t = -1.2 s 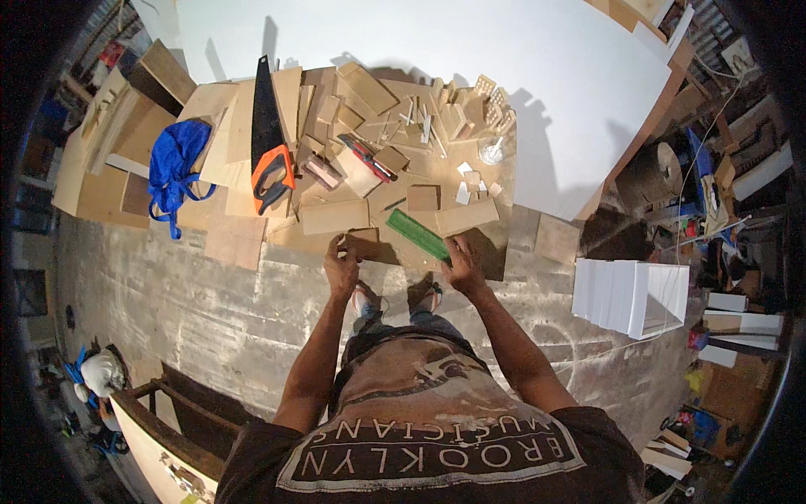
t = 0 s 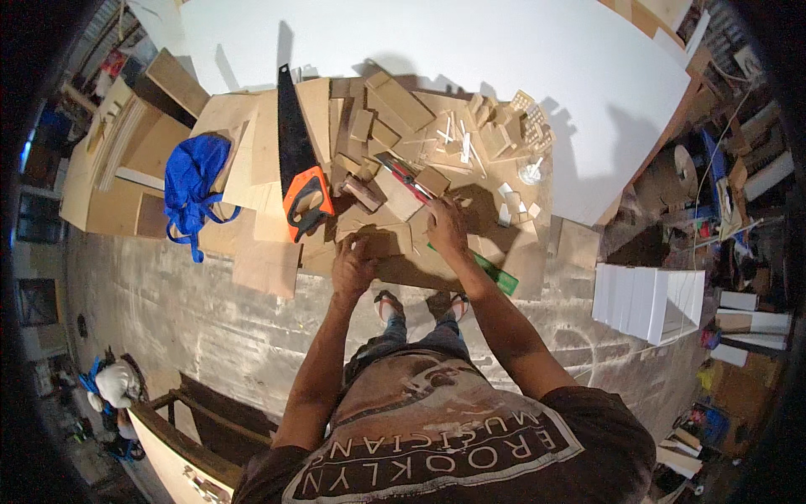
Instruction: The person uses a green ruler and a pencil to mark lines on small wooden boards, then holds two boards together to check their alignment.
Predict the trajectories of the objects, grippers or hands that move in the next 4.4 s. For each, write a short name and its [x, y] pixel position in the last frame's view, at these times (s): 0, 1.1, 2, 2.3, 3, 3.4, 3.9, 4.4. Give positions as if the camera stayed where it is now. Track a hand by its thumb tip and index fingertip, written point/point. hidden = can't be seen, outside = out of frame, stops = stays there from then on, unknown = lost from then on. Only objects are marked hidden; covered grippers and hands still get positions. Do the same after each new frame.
hand saw with orange handle: [298, 157] [348, 166] [639, 316] [627, 310] [619, 312] [600, 303] [600, 290] [586, 274]
small wooden board: [472, 222] [472, 222] [458, 217] [470, 227] [527, 269] [527, 268] [533, 264] [526, 261]
left hand: [373, 260]/[365, 237] [338, 258]/[348, 267] [449, 227]/[452, 208] [464, 241]/[464, 217] [517, 271]/[530, 259] [519, 273]/[534, 262] [523, 273]/[535, 259] [520, 268]/[530, 253]
right hand: [431, 212]/[432, 203] [412, 308]/[425, 251] [635, 352]/[645, 331] [622, 342]/[633, 321] [623, 309]/[616, 306] [604, 285]/[597, 287] [603, 263]/[598, 282] [584, 247]/[581, 263]

